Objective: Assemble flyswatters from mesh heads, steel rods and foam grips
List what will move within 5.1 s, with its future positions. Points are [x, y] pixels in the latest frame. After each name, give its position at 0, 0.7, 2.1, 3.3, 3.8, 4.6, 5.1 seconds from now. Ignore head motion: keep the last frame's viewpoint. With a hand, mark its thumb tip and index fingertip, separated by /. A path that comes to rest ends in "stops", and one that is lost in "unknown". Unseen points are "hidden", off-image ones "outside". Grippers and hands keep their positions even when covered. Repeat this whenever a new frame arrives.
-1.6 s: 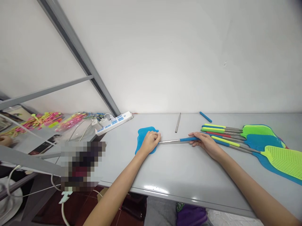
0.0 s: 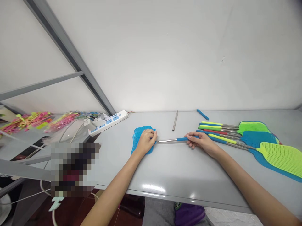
blue flyswatter with steel shaft and blue grip: [161, 142] [165, 143] [165, 148] [166, 152] [165, 153] [163, 146] [165, 126]
left hand: [157, 133]/[155, 142] [167, 144]/[165, 147] [171, 149]/[168, 152] [175, 153]/[172, 155] [176, 155]/[173, 158] [175, 149]/[176, 146] [175, 148]/[180, 147]
right hand: [189, 137]/[186, 137] [194, 130]/[191, 140] [187, 135]/[193, 144] [187, 151]/[185, 155] [184, 151]/[183, 158] [184, 147]/[180, 151] [187, 136]/[186, 143]

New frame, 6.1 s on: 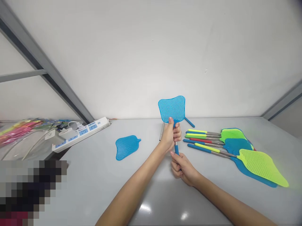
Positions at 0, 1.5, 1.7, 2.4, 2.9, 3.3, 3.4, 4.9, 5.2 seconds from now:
blue flyswatter with steel shaft and blue grip: [175, 127] [159, 132] [158, 132] [155, 135] [155, 135] [156, 136] [156, 136] [155, 139] [154, 139]
left hand: [170, 116]/[178, 128] [159, 125]/[164, 135] [159, 127]/[163, 136] [156, 129]/[160, 137] [155, 129]/[160, 136] [154, 130]/[158, 135] [155, 130]/[158, 135] [153, 133]/[159, 141] [154, 132]/[159, 141]
right hand: [172, 152]/[180, 165] [169, 157]/[179, 168] [169, 158]/[177, 168] [167, 160]/[175, 168] [167, 158]/[173, 167] [169, 153]/[167, 160] [169, 152]/[167, 160] [171, 152]/[169, 162] [171, 152]/[169, 162]

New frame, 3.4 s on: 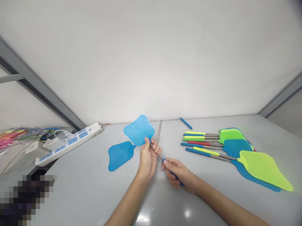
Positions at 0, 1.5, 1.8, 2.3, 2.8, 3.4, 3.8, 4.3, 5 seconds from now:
left hand: [149, 137]/[153, 142] [147, 140]/[154, 149] [148, 140]/[154, 149] [147, 141]/[154, 150] [149, 141]/[154, 150] [147, 141]/[155, 150] [146, 141]/[155, 150] [149, 142]/[155, 150] [148, 142]/[155, 148]

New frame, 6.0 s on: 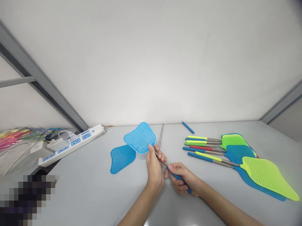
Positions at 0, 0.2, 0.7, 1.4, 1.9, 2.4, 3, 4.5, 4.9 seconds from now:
blue flyswatter with steel shaft and blue grip: [154, 151] [154, 151] [155, 150] [182, 130] [206, 130] [214, 147] [210, 152] [202, 152] [202, 153]
left hand: [152, 145]/[158, 150] [152, 145]/[158, 150] [156, 146]/[163, 152] [187, 161]/[184, 150] [191, 165]/[189, 157] [192, 170]/[192, 176] [193, 178]/[193, 188] [194, 170]/[199, 176] [195, 168]/[198, 176]
right hand: [170, 165]/[168, 176] [170, 165]/[168, 176] [170, 164]/[168, 175] [188, 146]/[183, 150] [196, 141]/[190, 142] [220, 133]/[214, 135] [214, 137]/[212, 148] [204, 138]/[202, 148] [205, 138]/[195, 145]

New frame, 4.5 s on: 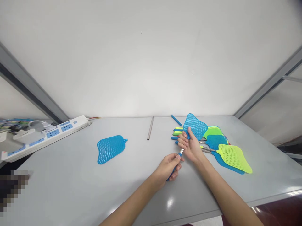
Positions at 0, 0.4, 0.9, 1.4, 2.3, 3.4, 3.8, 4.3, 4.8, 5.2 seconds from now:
blue flyswatter with steel shaft and blue grip: [187, 140] [188, 141] [186, 141] [185, 138] [186, 139] [214, 136] [224, 155] [218, 161] stops
left hand: [180, 155]/[183, 161] [180, 154]/[183, 161] [179, 155]/[181, 164] [179, 156]/[180, 166] [177, 157]/[180, 166] [170, 145]/[181, 150] [173, 149]/[181, 150] [175, 150]/[181, 151] [175, 150]/[181, 152] [171, 147]/[174, 145]
right hand: [189, 128]/[187, 137] [190, 128]/[181, 135] [186, 131]/[178, 138] [183, 133]/[184, 143] [183, 134]/[183, 145] [205, 130]/[201, 134] [215, 146]/[213, 146] [211, 152]/[203, 150] [214, 156]/[203, 153] [179, 152]/[174, 149]

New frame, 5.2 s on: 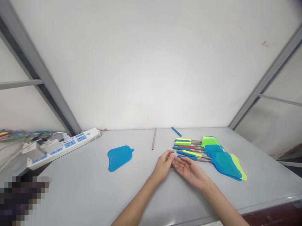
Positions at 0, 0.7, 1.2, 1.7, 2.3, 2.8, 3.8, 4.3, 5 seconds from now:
blue mesh swatter head: [119, 157] [119, 157] [119, 157] [117, 159] [124, 156] [143, 151] [144, 145] [142, 143] [146, 146]
bare steel rod: [154, 139] [158, 140] [152, 144] [153, 144] [156, 145] [155, 145] [159, 137] [167, 142] [176, 137]
left hand: [174, 154]/[176, 152] [160, 150]/[161, 149] [144, 144]/[144, 141] [131, 153]/[134, 151] [139, 149]/[137, 145] [146, 147]/[141, 142] [141, 139]/[138, 137] [138, 137]/[141, 136] [141, 137]/[145, 137]
right hand: [181, 159]/[177, 156] [161, 144]/[159, 143] [155, 147]/[158, 146] [152, 149]/[157, 153] [155, 152]/[157, 155] [155, 153]/[160, 154] [172, 135]/[171, 136] [180, 133]/[176, 137] [191, 131]/[186, 134]

